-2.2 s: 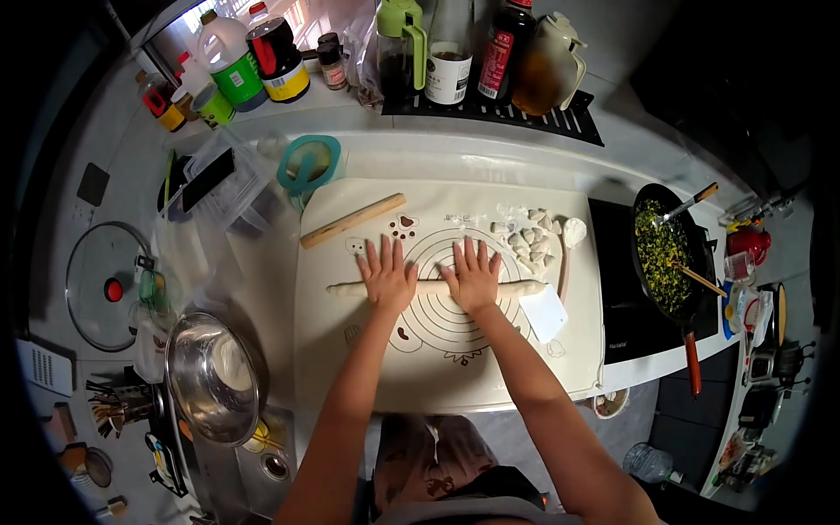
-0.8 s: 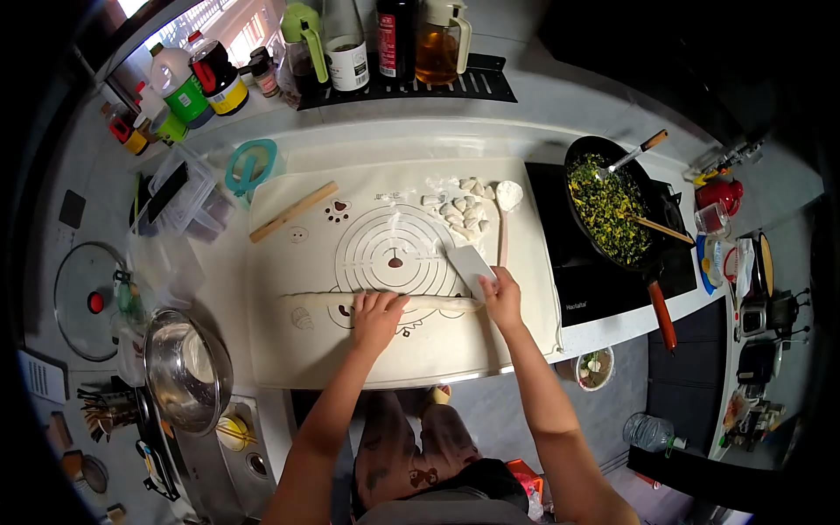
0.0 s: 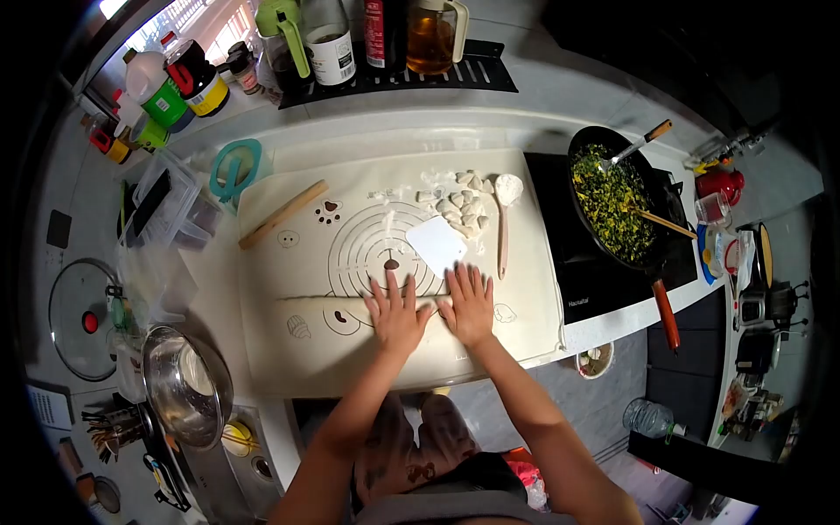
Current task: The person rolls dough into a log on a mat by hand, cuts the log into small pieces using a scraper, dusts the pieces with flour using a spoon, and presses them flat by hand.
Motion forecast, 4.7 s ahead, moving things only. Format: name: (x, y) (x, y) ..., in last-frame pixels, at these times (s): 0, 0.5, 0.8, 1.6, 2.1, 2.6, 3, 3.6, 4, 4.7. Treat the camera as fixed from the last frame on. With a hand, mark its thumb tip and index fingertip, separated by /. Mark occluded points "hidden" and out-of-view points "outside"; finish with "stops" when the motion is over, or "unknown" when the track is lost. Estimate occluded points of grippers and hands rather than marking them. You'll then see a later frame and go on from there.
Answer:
long dough log: (381, 302) (392, 289) (400, 322) (371, 276) (364, 298) (363, 310) (358, 288) (361, 325) (364, 301) (368, 291)
left hand: (429, 307)/(410, 277) (408, 271)/(379, 244) (414, 341)/(388, 310) (364, 257)/(354, 230) (362, 294)/(347, 271) (355, 318)/(339, 294) (327, 272)/(306, 250) (321, 346)/(302, 322) (291, 291)/(276, 273) (386, 265)/(373, 237)
right hand: (439, 301)/(453, 270) (449, 263)/(474, 235) (461, 342)/(472, 307) (349, 269)/(361, 234) (359, 304)/(367, 272) (370, 325)/(367, 296) (379, 276)/(394, 245) (417, 338)/(421, 306) (439, 298)/(450, 271) (381, 270)/(391, 241)

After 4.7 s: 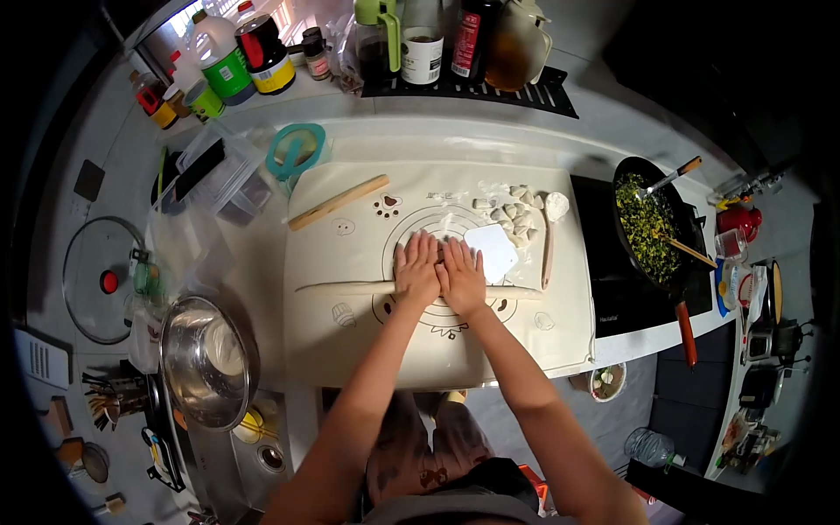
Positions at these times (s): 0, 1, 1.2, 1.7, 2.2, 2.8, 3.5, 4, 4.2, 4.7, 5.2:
long dough log: (420, 287) (429, 319) (424, 307) (428, 326) (430, 304) (418, 315) (438, 321) (438, 320) (431, 319) (419, 316) (413, 318)
white plastic dough scraper: (492, 251) (492, 251) (492, 251) (492, 251) (492, 251) (484, 244) (574, 328) (537, 315) (528, 308) stops
left hand: (440, 264)/(430, 236) (427, 332)/(425, 307) (409, 298)/(402, 270) (366, 336)/(352, 308) (341, 291)/(324, 272) (426, 327)/(430, 306) (513, 323)/(518, 312) (512, 324)/(519, 315) (510, 327)/(517, 316) (504, 314)/(506, 305) (498, 323)/(502, 315)
right hand: (438, 267)/(449, 241) (463, 326)/(473, 293) (480, 309)/(491, 278) (509, 330)/(518, 302) (521, 299)/(538, 273) (484, 262)/(511, 250) (568, 338)/(571, 332) (535, 334)/(539, 329) (530, 326)/(535, 320) (529, 321)/(538, 306) (528, 317)/(537, 304)

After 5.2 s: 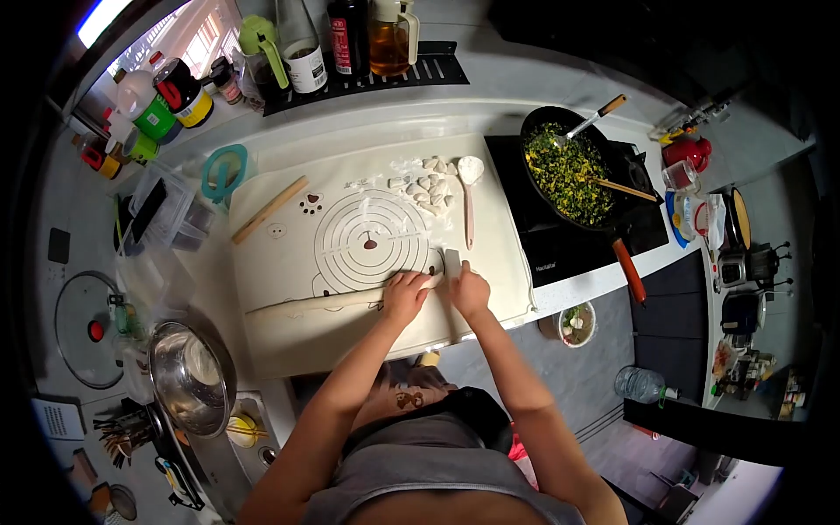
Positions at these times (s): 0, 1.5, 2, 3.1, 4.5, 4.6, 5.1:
long dough log: (348, 299) (333, 300) (331, 301) (322, 303) (311, 302) stops
white plastic dough scraper: (453, 265) (425, 268) (415, 275) (412, 265) (389, 268) (388, 269) (374, 279)
left hand: (427, 290)/(428, 281) (411, 290)/(411, 283) (409, 292)/(408, 285) (391, 293)/(387, 286) (373, 293)/(369, 284) (374, 298)/(370, 288) (373, 301)/(371, 290)
right hand: (455, 279)/(463, 265) (431, 281)/(438, 272) (419, 292)/(426, 286) (412, 280)/(422, 273) (394, 281)/(402, 276) (392, 286)/(403, 280) (378, 298)/(389, 291)

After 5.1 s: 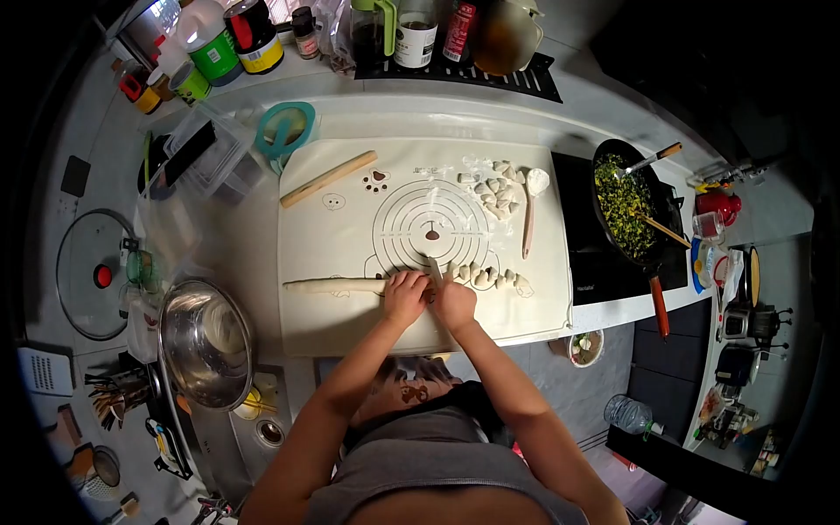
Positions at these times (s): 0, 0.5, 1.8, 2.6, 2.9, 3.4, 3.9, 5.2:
long dough log: (358, 285) (355, 282) (345, 283) (339, 283) (335, 284) (338, 284) (360, 283) (352, 287)
white plastic dough scraper: (434, 272) (429, 263) (423, 259) (408, 260) (398, 270) (425, 248) (427, 257) (408, 264)
left hand: (427, 293)/(428, 282) (418, 276)/(415, 269) (400, 279)/(396, 271) (393, 284)/(390, 275) (393, 286)/(390, 279) (389, 281)/(382, 270) (408, 273)/(404, 266) (401, 283)/(401, 276)
right hand: (434, 291)/(446, 286) (434, 281)/(440, 276) (425, 276)/(435, 275) (411, 280)/(420, 275) (401, 287)/(409, 281) (425, 264)/(435, 257) (430, 274)/(439, 268) (411, 283)/(418, 276)

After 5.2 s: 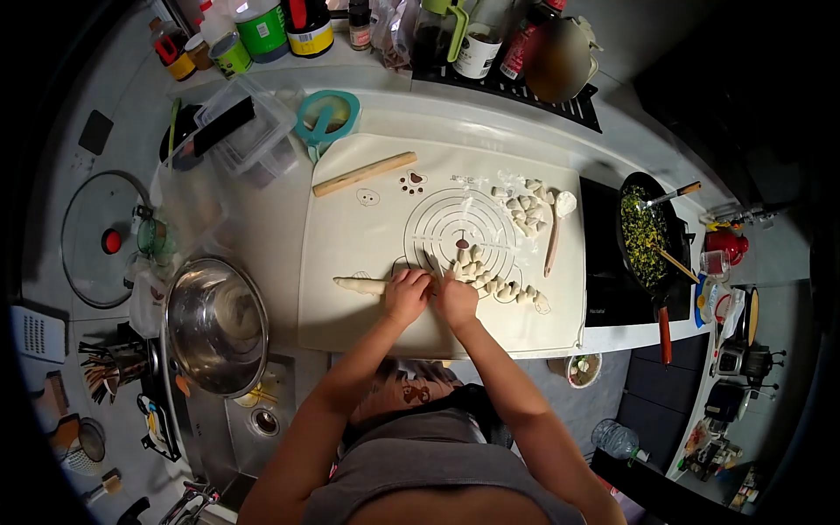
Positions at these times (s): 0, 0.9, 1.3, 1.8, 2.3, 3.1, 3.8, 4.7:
long dough log: (379, 286) (369, 280) (367, 283) (367, 278) (361, 276) (363, 286) hidden hidden
white plastic dough scraper: (437, 269) (434, 263) (426, 270) (427, 260) (409, 259) (404, 268) hidden hidden
left hand: (428, 288)/(430, 280) (414, 283)/(414, 274) (409, 289)/(411, 280) (406, 277)/(402, 272) (398, 277)/(393, 268) (390, 292)/(388, 283) (381, 279)/(378, 272) (375, 290)/(370, 282)
right hand: (438, 289)/(446, 282) (439, 277)/(446, 275) (425, 290)/(435, 285) (427, 279)/(440, 278) (411, 279)/(420, 272) (406, 283)/(417, 281) (392, 278)/(401, 272) (390, 285)/(400, 278)

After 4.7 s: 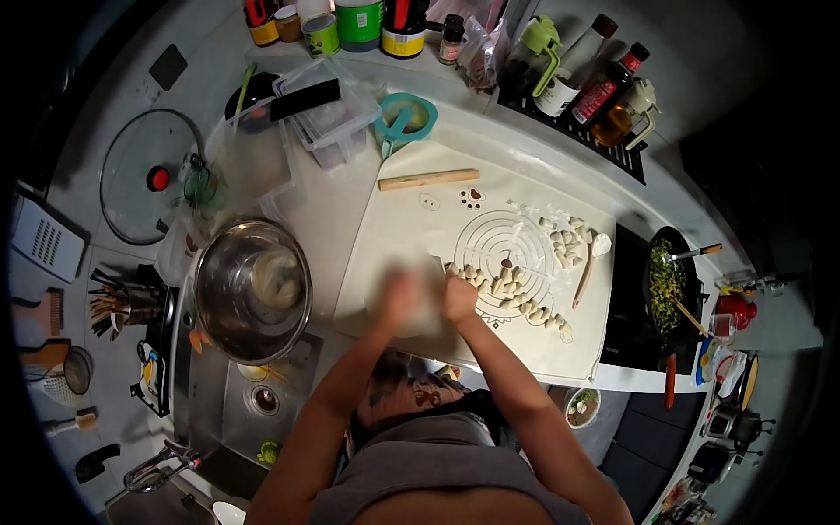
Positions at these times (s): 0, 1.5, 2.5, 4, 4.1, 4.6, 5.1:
long dough log: hidden (400, 286) (389, 291) (456, 244) (457, 245) (504, 240) (527, 236)
white plastic dough scraper: hidden (417, 272) (413, 271) (516, 289) (524, 295) (567, 305) (580, 322)
left hand: (420, 290)/(417, 281) (406, 291)/(404, 283) (393, 296)/(390, 285) (455, 246)/(456, 240) (457, 251)/(458, 244) (505, 245)/(503, 234) (461, 255)/(465, 242)
right hand: (437, 287)/(446, 282) (418, 288)/(425, 280) (416, 288)/(427, 275) (512, 297)/(520, 298) (520, 301)/(527, 302) (564, 310)/(575, 310) (582, 326)/(582, 333)

